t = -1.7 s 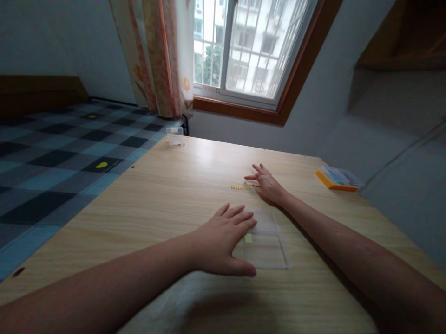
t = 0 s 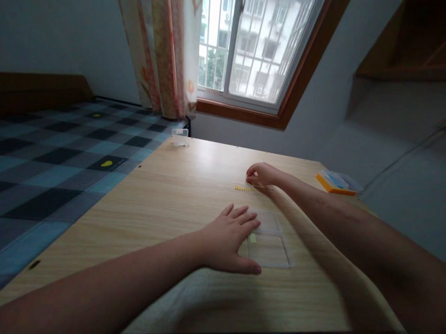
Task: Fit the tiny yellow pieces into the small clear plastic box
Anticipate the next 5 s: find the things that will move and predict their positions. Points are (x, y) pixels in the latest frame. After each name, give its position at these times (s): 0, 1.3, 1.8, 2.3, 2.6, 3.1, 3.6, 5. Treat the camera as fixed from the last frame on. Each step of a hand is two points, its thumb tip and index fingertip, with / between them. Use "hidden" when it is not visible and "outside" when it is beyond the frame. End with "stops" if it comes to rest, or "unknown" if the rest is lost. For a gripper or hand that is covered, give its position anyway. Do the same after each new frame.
tiny pale yellow piece: (247, 181) (263, 246) (264, 248) (259, 238) (258, 238) stops
right hand: (244, 183)/(248, 182) (266, 244)/(268, 252) (274, 248)/(267, 254) (268, 243)/(266, 248) (267, 243)/(265, 249) (267, 243)/(262, 248) (278, 194)/(271, 193) (265, 192)/(261, 188)

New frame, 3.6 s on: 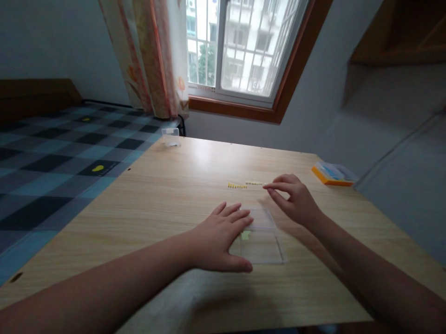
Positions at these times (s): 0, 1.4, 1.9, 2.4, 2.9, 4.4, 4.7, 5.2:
tiny pale yellow piece: (247, 184) (253, 186) (256, 192) (261, 242) (260, 243) (253, 238) stops
right hand: (269, 190)/(263, 190) (258, 188)/(255, 184) (258, 191)/(258, 193) (268, 243)/(268, 249) (268, 243)/(270, 249) (263, 242)/(259, 248) (260, 242)/(257, 246) (259, 241)/(259, 247)

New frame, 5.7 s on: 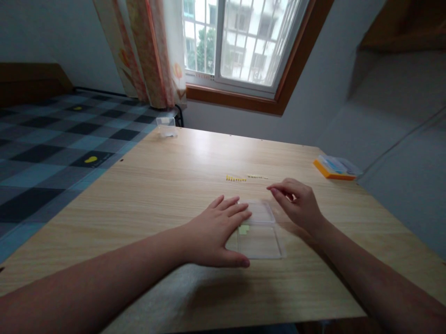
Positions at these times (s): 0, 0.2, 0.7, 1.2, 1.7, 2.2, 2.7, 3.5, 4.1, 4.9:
tiny pale yellow piece: (248, 176) (248, 176) (248, 176) (254, 182) (265, 228) (257, 241) (252, 240) (249, 235) stops
right hand: (273, 192)/(267, 193) (272, 183)/(265, 176) (256, 181)/(248, 175) (257, 185)/(254, 184) (270, 227)/(265, 229) (260, 241)/(263, 245) (258, 241)/(256, 247) (257, 239)/(253, 244) stops

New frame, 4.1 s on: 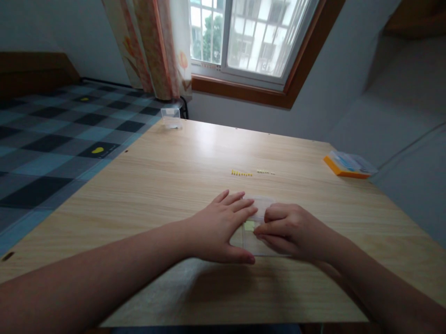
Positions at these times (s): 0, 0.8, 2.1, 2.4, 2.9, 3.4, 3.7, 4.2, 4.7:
tiny pale yellow piece: (258, 171) (258, 171) (258, 171) (258, 172) (263, 178) (270, 184) stops
right hand: (262, 236)/(258, 240) (262, 236)/(258, 240) (272, 178)/(265, 170) (262, 178)/(256, 171) (265, 183)/(262, 181) (274, 187)/(269, 187) (283, 177)/(273, 172) (273, 176)/(266, 170) (276, 179)/(274, 179)

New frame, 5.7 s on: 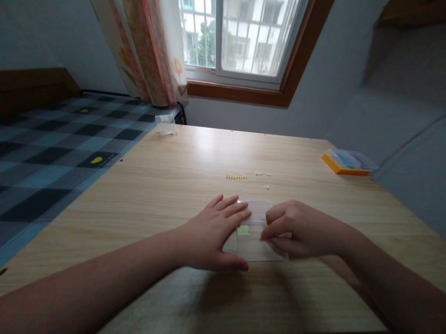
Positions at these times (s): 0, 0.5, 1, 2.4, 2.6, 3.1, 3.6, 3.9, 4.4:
tiny pale yellow piece: (261, 239) (252, 234) (250, 233) (251, 234) (250, 234) (250, 237) (250, 237) (250, 237) (248, 234)
right hand: (273, 240)/(265, 247) (264, 235)/(255, 240) (261, 234)/(257, 240) (261, 235)/(259, 242) (260, 234)/(260, 241) (261, 239)/(256, 245) (260, 239)/(255, 245) (260, 239)/(254, 245) (273, 233)/(269, 239)

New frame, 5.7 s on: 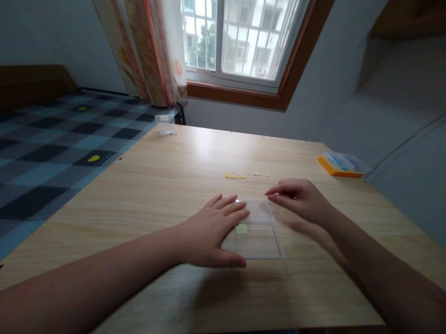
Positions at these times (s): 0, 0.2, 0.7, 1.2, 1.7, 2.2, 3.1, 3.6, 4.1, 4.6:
tiny pale yellow piece: (266, 195) (257, 234) (257, 236) (249, 229) (249, 228) stops
tiny pale yellow piece: (254, 174) (254, 174) (254, 174) (254, 174) (254, 174) (254, 174) (254, 174) (254, 174) (256, 180) (260, 186)
right hand: (269, 198)/(265, 199) (264, 235)/(259, 239) (266, 236)/(261, 242) (259, 233)/(256, 238) (259, 234)/(255, 238) (259, 233)/(255, 237) (273, 186)/(265, 184) (260, 183)/(256, 173) (263, 180)/(257, 180) (261, 188)/(260, 187)

